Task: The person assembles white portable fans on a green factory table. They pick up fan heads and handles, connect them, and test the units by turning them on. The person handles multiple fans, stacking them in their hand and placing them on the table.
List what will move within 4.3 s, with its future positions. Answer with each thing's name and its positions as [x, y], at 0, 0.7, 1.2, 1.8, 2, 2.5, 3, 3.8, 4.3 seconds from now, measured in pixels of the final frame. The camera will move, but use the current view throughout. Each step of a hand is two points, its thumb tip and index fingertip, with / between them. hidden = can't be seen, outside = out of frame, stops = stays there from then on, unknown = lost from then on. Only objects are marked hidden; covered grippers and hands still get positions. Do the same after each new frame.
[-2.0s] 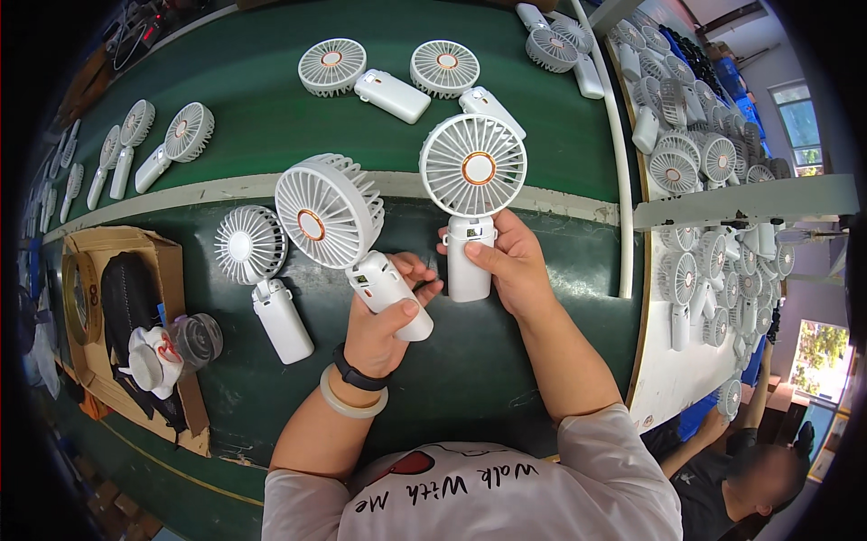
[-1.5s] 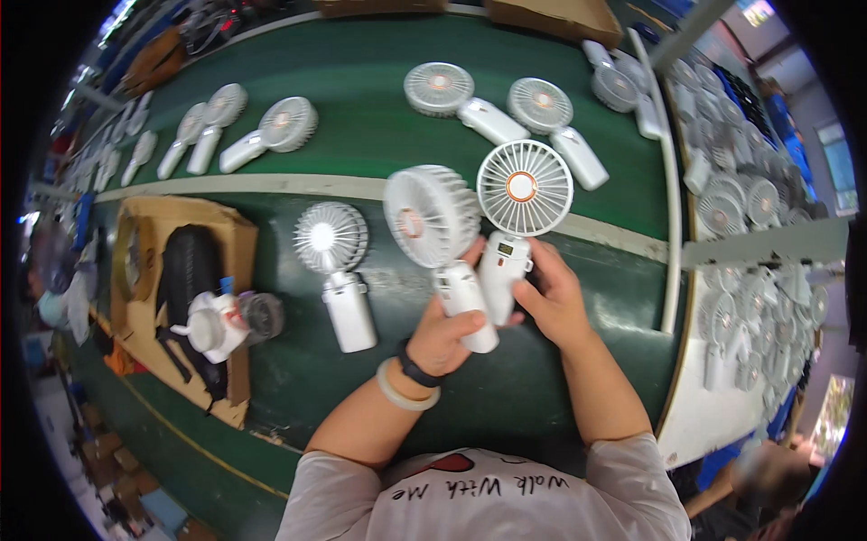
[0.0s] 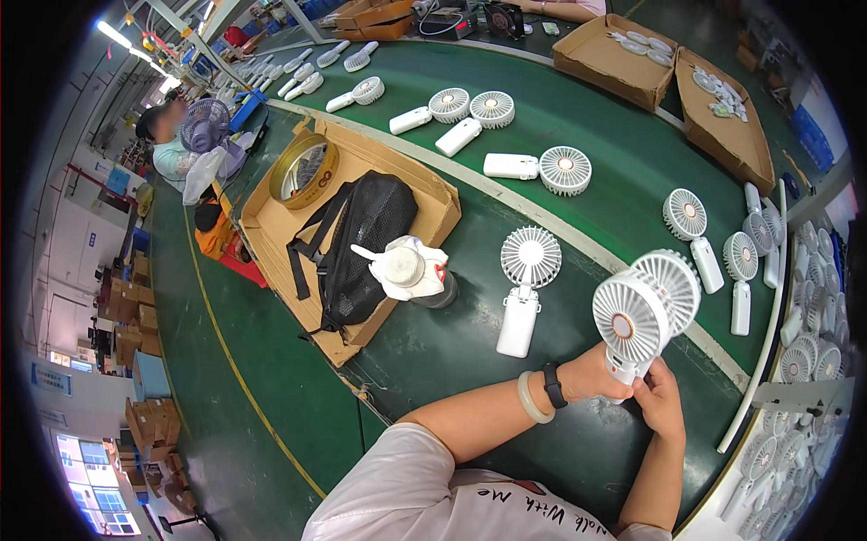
white handheld fan: [629, 329] [637, 336] [640, 340] [640, 335] [648, 336] [691, 329] [654, 331] [696, 320] [684, 309]
white handheld fan: [667, 291] [667, 298] [677, 305] [654, 308] [650, 308] [630, 302] [614, 311] [595, 282] [612, 293]
white handheld fan: [542, 169] [542, 169] [542, 169] [542, 169] [542, 169] [542, 169] [542, 169] [681, 247] [708, 230]
left hand: [629, 393]/[654, 345] [626, 394]/[646, 354] [629, 401]/[652, 359] [622, 406]/[644, 356] [617, 403]/[638, 354] [618, 388]/[634, 332] [577, 376]/[627, 342] [611, 358]/[602, 306] [615, 374]/[617, 316]
right hand: [632, 377]/[629, 353] [632, 376]/[641, 358] [629, 381]/[638, 361] [626, 385]/[627, 349] [620, 386]/[623, 358] [617, 385]/[624, 387] [646, 374]/[657, 342] [632, 274]/[639, 251] [669, 254]/[691, 239]

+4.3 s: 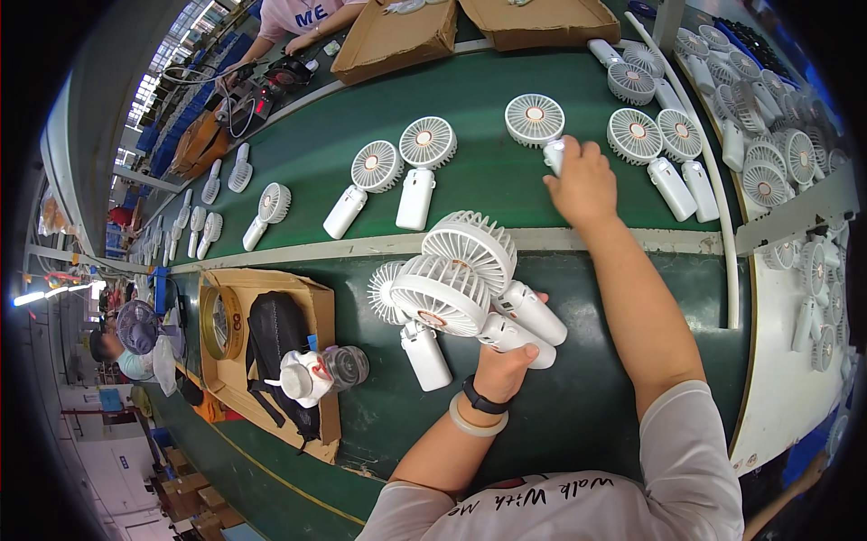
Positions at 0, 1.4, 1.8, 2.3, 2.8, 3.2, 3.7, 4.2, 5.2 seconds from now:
white handheld fan: [467, 311] [475, 312] [469, 312] [483, 316] [778, 367] [800, 337] [792, 357] stops
white handheld fan: [490, 273] [505, 277] [495, 273] [517, 278] [759, 340] [813, 324] hidden hidden hidden
white handheld fan: [545, 138] [614, 226] [593, 243] [586, 241] [781, 327] [827, 323] hidden hidden hidden
white handheld fan: [410, 325] [410, 325] [410, 325] [410, 325] [410, 325] [418, 337] [285, 422] [283, 378] [296, 356]
clear bottle with white cloth: [321, 373] [321, 373] [321, 373] [321, 373] [321, 373] [321, 373] [301, 368] [328, 384] [374, 403]
left hand: [539, 350]/[517, 287] [526, 361]/[535, 291] [532, 360]/[535, 300] [554, 369]/[541, 288] [526, 413]/[494, 361] [442, 389]/[440, 355] [307, 479]/[347, 430] [321, 420]/[294, 384] [335, 401]/[320, 359]
right hand: [550, 177]/[563, 146] [648, 269]/[602, 255] [599, 292]/[594, 257] [591, 300]/[584, 258] [754, 404]/[752, 365] [800, 360]/[820, 351] [341, 383]/[330, 356] [360, 376]/[332, 358] [375, 391]/[364, 377]

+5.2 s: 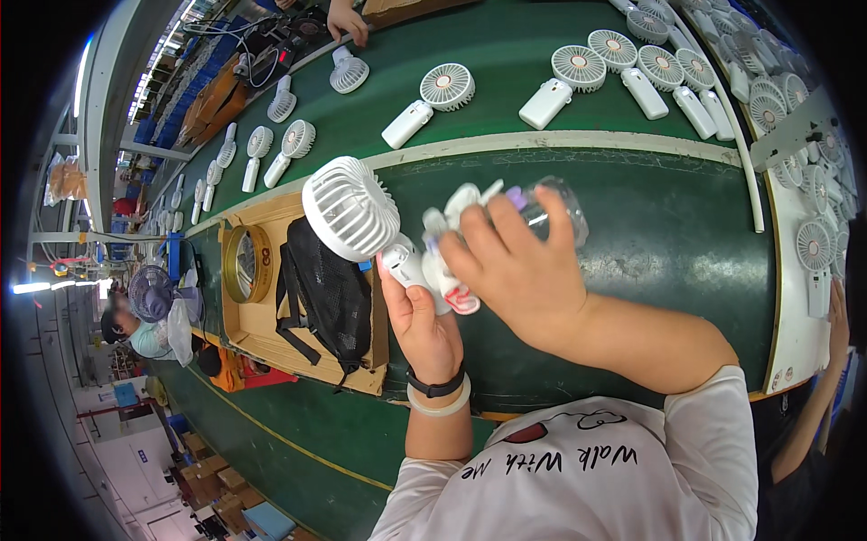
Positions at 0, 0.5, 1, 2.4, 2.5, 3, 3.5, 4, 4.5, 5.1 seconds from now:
white handheld fan: [377, 235] [384, 241] [378, 250] [533, 261] [541, 245] [514, 195] [501, 189] stops
clear bottle with white cloth: [501, 237] [493, 250] [472, 252] [410, 287] [409, 291] [403, 298] stops
white handheld fan: [431, 103] [431, 103] [431, 103] [431, 103] [431, 103] [490, 64] [462, 55] [505, 94] [499, 95] [507, 93]
left hand: [419, 286]/[397, 245] [413, 292]/[406, 248] [414, 295]/[390, 256] [547, 320]/[552, 267] [550, 296]/[557, 253] [534, 226]/[529, 201] [529, 219]/[516, 189] [525, 219]/[515, 192] [529, 220]/[513, 191] [533, 220]/[521, 191]
right hand: [474, 259]/[466, 239] [479, 272]/[470, 250] [456, 267]/[446, 245] [427, 312]/[417, 258] [449, 312]/[435, 253] [478, 128]/[478, 101] [548, 81]/[516, 91] [613, 147]/[561, 146] [606, 150]/[555, 156] [617, 140]/[557, 152]

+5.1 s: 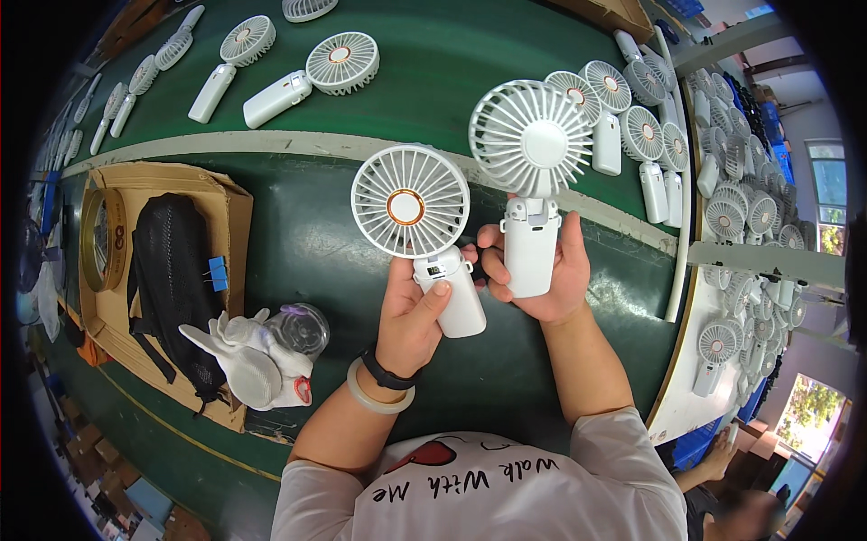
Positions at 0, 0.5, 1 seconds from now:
white handheld fan: [531, 179] [526, 190] [527, 197]
left hand: [446, 280]/[438, 232] [433, 278]/[438, 239] [395, 273]/[434, 237]
right hand: [578, 209]/[503, 203] [515, 229]/[507, 206] [500, 241]/[498, 207]

